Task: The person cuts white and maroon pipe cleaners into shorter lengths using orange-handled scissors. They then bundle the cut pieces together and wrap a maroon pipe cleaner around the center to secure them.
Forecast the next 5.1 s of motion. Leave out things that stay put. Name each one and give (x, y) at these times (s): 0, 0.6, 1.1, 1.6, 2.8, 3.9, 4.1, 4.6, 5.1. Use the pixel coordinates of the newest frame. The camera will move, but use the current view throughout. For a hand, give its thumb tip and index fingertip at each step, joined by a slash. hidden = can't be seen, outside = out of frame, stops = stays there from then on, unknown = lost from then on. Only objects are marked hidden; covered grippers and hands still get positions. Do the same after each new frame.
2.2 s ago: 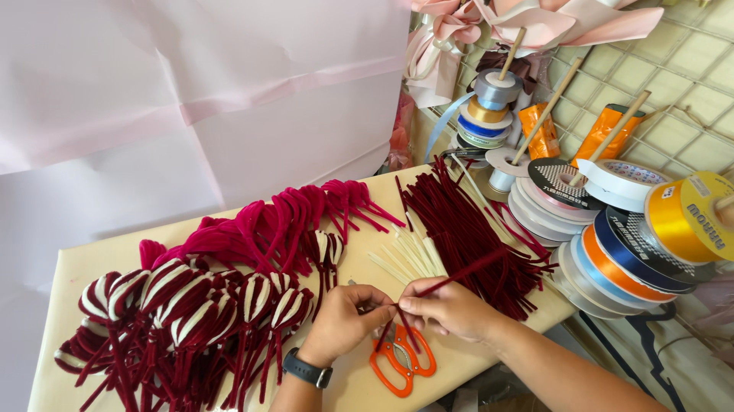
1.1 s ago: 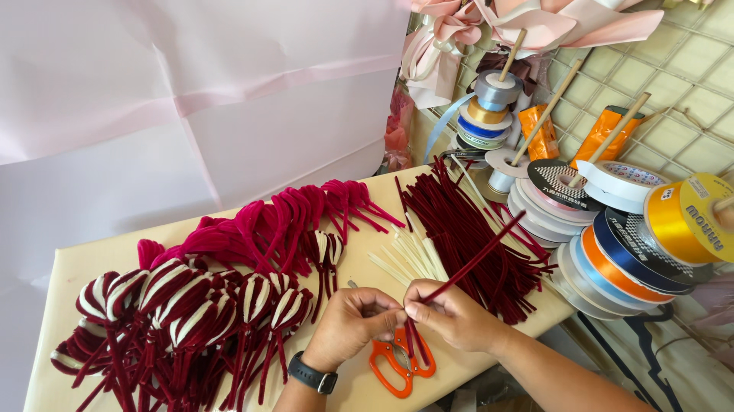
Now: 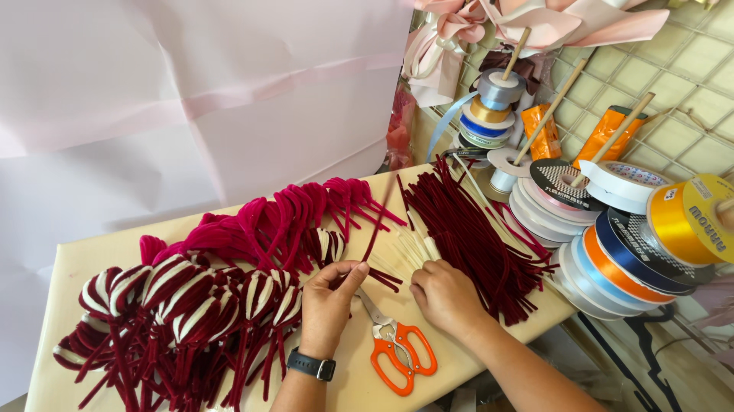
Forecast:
long maroon pipe cleaner with bundled pieces: (365, 263) (364, 263) (369, 271) (391, 285) (408, 312) (406, 306) (409, 321) (391, 286) (384, 279)
short white pipe cleaner: hidden (435, 255) (430, 233) (385, 276) (415, 340) (401, 312) (413, 348) (402, 302) (399, 298)
left hand: (364, 266)/(363, 268) (366, 269)/(363, 268) (372, 274)/(370, 275) (391, 291)/(388, 288) (401, 320)/(404, 321) (405, 318)/(402, 319) (410, 329)/(407, 329) (392, 292)/(389, 289) (386, 283)/(384, 284)
right hand: (412, 285)/(416, 287) (427, 283)/(430, 288) (440, 262)/(442, 262) (394, 294)/(398, 284) (410, 314)/(422, 324) (400, 308)/(402, 311) (408, 323)/(403, 321) (444, 263)/(451, 267) (460, 275)/(466, 272)

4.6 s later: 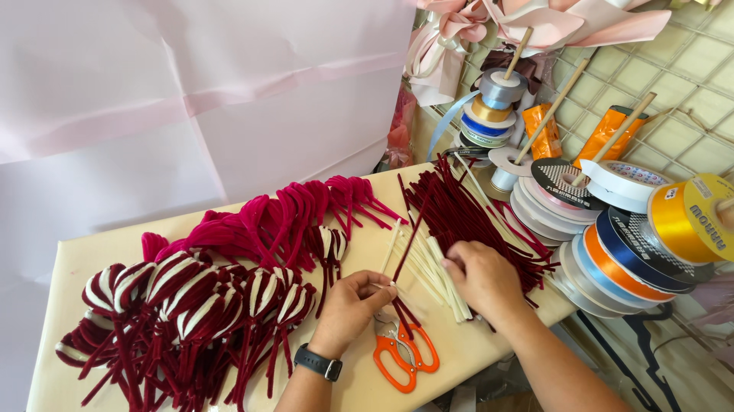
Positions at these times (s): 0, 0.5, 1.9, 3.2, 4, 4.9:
long maroon pipe cleaner with bundled pieces: (393, 285) (386, 277) (376, 272) (390, 283) (357, 280) (350, 283)
short white pipe cleaner: (405, 301) (402, 297) (391, 296) (399, 312) (368, 308) (353, 315)
short maroon pipe cleaner: hidden hidden hidden (385, 277) (357, 283) (364, 304)
left hand: (395, 290)/(392, 287) (389, 281)/(387, 283) (378, 273)/(373, 280) (393, 290)/(387, 286) (360, 286)/(356, 288) (348, 288)/(345, 295)
right hand: (446, 262)/(453, 266) (462, 274)/(468, 271) (486, 282)/(495, 287) (394, 295)/(391, 284) (364, 282)/(351, 274) (350, 283)/(354, 290)

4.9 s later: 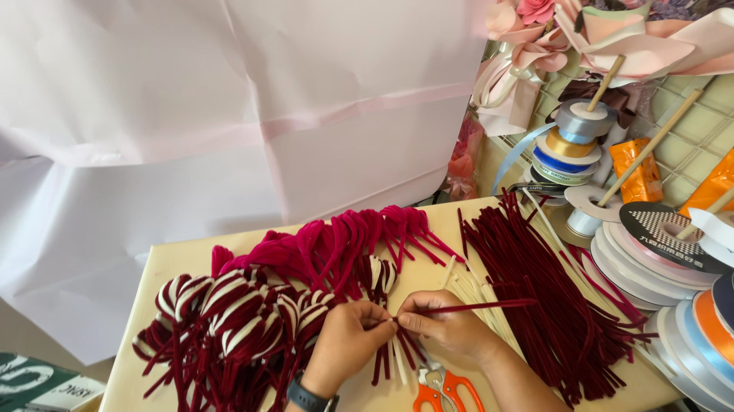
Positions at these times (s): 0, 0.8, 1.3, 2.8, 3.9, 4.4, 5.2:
long maroon pipe cleaner with bundled pieces: (397, 319) (396, 327) (401, 317) (381, 299) (401, 318) (405, 343) (407, 340)
short white pipe cleaner: (397, 355) (396, 361) (394, 349) (387, 333) (395, 355) (396, 383) (396, 382)
short maroon pipe cleaner: (409, 344) (413, 355) (406, 343) (397, 324) (405, 352) (408, 380) (411, 378)
short white pipe cleaner: hidden hidden hidden (521, 266) (398, 314) (405, 335) (424, 368)
left hand: (394, 324)/(391, 331) (396, 329)/(397, 331) (398, 320)/(397, 326) (381, 302)/(380, 310) (397, 318)/(400, 322) (409, 340)/(408, 351) (412, 339)/(406, 349)
right hand: (397, 319)/(400, 328) (402, 330)/(395, 320) (400, 313)/(403, 320) (521, 288)/(525, 276) (396, 329)/(416, 316) (416, 348)/(400, 335) (416, 342)/(408, 335)

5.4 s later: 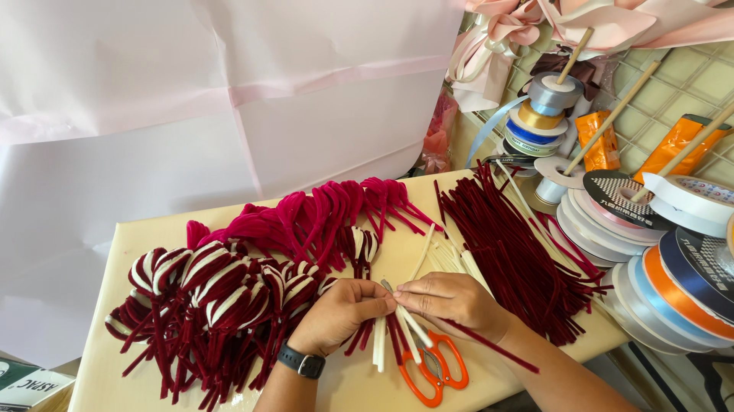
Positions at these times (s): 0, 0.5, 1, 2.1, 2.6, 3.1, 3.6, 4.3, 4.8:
long maroon pipe cleaner with bundled pieces: (392, 303) (394, 299) (397, 292) (389, 289) (385, 284) (387, 285) (385, 286) (392, 293) (396, 299)
short white pipe cleaner: (378, 342) (379, 343) hidden (388, 324) (386, 320) (381, 323) (379, 323) (382, 330) (385, 335)
short white pipe cleaner: (413, 328) (399, 304) (399, 317) (405, 315) (401, 310) (398, 315) (395, 314) (402, 321) (404, 330)
short maroon pipe cleaner: hidden hidden hidden hidden hidden (417, 287) (388, 276) (392, 278) (397, 284)
left hand: (397, 305)/(397, 308) (392, 300)/(393, 307) (392, 292)/(394, 295) (392, 290)/(392, 280) (387, 285)/(389, 284) (392, 286)/(387, 273) (384, 284)/(384, 275) (396, 292)/(392, 289) (399, 296)/(396, 293)
right hand: (406, 308)/(395, 296) (397, 295)/(401, 306) (400, 288)/(399, 298) (418, 285)/(413, 280) (532, 263)/(533, 256) (420, 305)/(424, 284) (390, 302)/(391, 296) (396, 301)/(395, 293) (401, 301)/(412, 284)

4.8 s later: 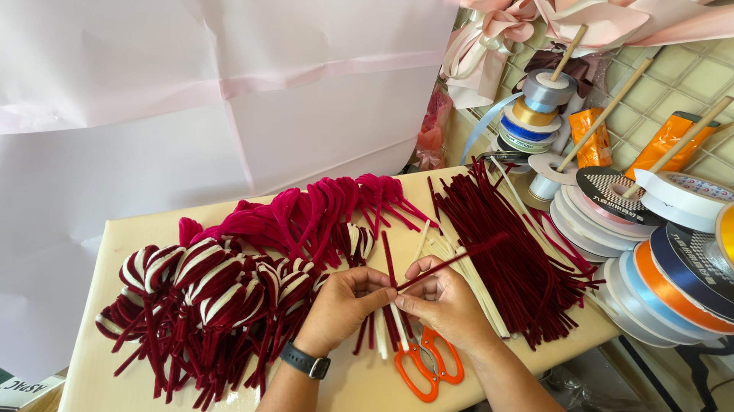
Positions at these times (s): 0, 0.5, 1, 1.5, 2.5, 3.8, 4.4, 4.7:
long maroon pipe cleaner with bundled pieces: (392, 295) (395, 314) (395, 308) (400, 311) (390, 285) (381, 270) (368, 375) (373, 373)
short white pipe cleaner: (381, 332) (372, 349) (370, 345) (380, 349) (376, 324) (366, 296) hidden hidden
short maroon pipe cleaner: (392, 328) (384, 347) (384, 341) (392, 344) hidden hidden hidden hidden
short white pipe cleaner: (400, 326) (393, 347) (393, 340) (401, 343) hidden (385, 285) hidden hidden
short maroon pipe cleaner: (393, 280) (401, 340) (411, 330) (410, 332) (391, 311) (394, 281) hidden hidden
left hand: (395, 293)/(392, 290) (395, 313)/(382, 284) (394, 301)/(378, 277) (402, 306)/(384, 280) (391, 285)/(369, 273) (377, 273)/(369, 263) (358, 387)/(366, 348) (376, 397)/(361, 355)
right hand: (397, 298)/(408, 281) (407, 312)/(396, 299) (410, 311)/(399, 294) (407, 308)/(409, 308) (392, 297)/(392, 288) (388, 270)/(379, 268) (368, 353)/(360, 347) (401, 395)/(397, 381)

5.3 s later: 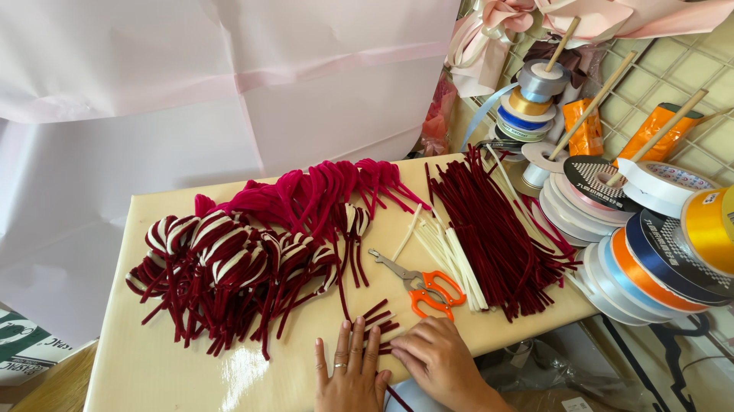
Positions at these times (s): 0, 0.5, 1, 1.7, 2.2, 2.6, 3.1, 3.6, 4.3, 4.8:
left hand: (390, 366)/(377, 325) (390, 368)/(375, 325) (393, 365)/(373, 324) (393, 368)/(374, 326) (398, 368)/(375, 325) (397, 363)/(374, 325) (358, 330)/(367, 312) (357, 357)/(376, 325) (377, 354)/(378, 318) (375, 349)/(377, 320)
right hand: (389, 351)/(391, 346) (386, 337)/(382, 332) (389, 336)/(386, 332) (388, 338)/(386, 334) (389, 341)/(387, 335) (391, 331)/(384, 327) (395, 332)/(385, 332) (393, 327)/(384, 332) (395, 329)/(382, 329) (389, 338)/(379, 330)

